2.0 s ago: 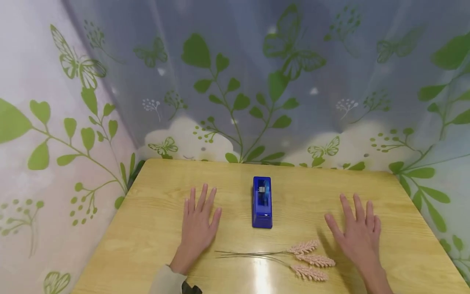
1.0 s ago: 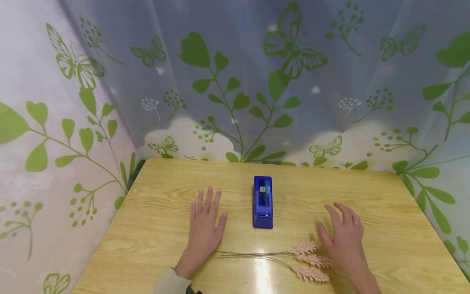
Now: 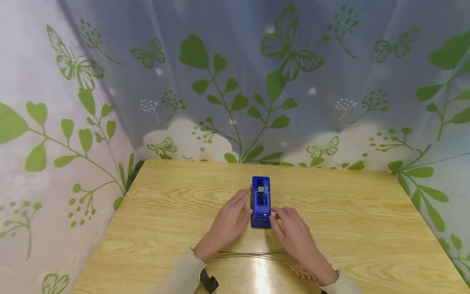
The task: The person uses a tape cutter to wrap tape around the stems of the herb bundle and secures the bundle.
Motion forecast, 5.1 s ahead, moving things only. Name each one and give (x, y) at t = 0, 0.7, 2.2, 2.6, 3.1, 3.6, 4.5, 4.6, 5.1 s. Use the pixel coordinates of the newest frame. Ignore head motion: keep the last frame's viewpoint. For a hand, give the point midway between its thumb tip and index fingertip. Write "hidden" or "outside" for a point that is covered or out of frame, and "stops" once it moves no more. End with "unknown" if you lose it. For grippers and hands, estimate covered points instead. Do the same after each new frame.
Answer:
strip of clear tape: hidden (265, 204) (264, 210) (265, 214) (266, 217) (267, 222) (268, 231) stops
right hand: (269, 210) (264, 208) (263, 217) (265, 223) (265, 226) (265, 229) (268, 246) (267, 248) (266, 253)

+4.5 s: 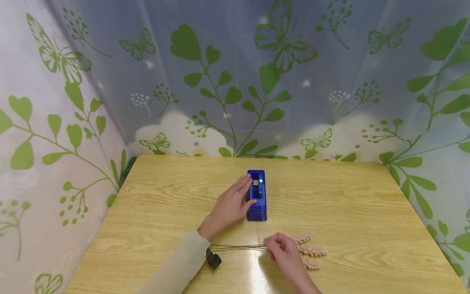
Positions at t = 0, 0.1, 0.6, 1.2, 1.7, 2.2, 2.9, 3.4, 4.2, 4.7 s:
strip of clear tape: (264, 225) (263, 225) (262, 228) (262, 228) (261, 230) (262, 230) (262, 232) (262, 234) (261, 245) (262, 247)
right hand: (264, 238) (263, 241) (262, 246) (261, 246) (260, 246) (259, 246) (259, 248) (260, 247) (263, 244) (264, 247)

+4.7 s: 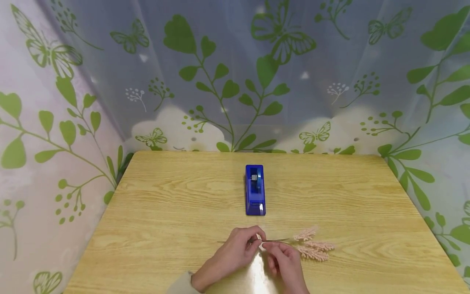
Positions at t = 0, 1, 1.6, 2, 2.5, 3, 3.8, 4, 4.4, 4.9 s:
right hand: (263, 242) (257, 252) (264, 239) (264, 241) (262, 240) (266, 240) stops

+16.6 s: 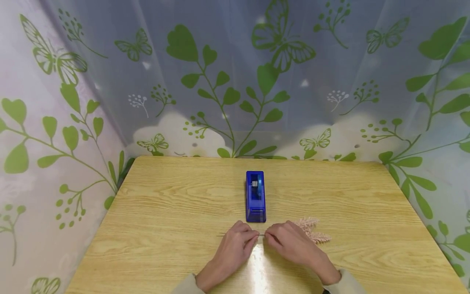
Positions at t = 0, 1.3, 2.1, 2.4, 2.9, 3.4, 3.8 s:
right hand: (270, 235) (264, 234) (265, 233) (264, 232) (264, 230) stops

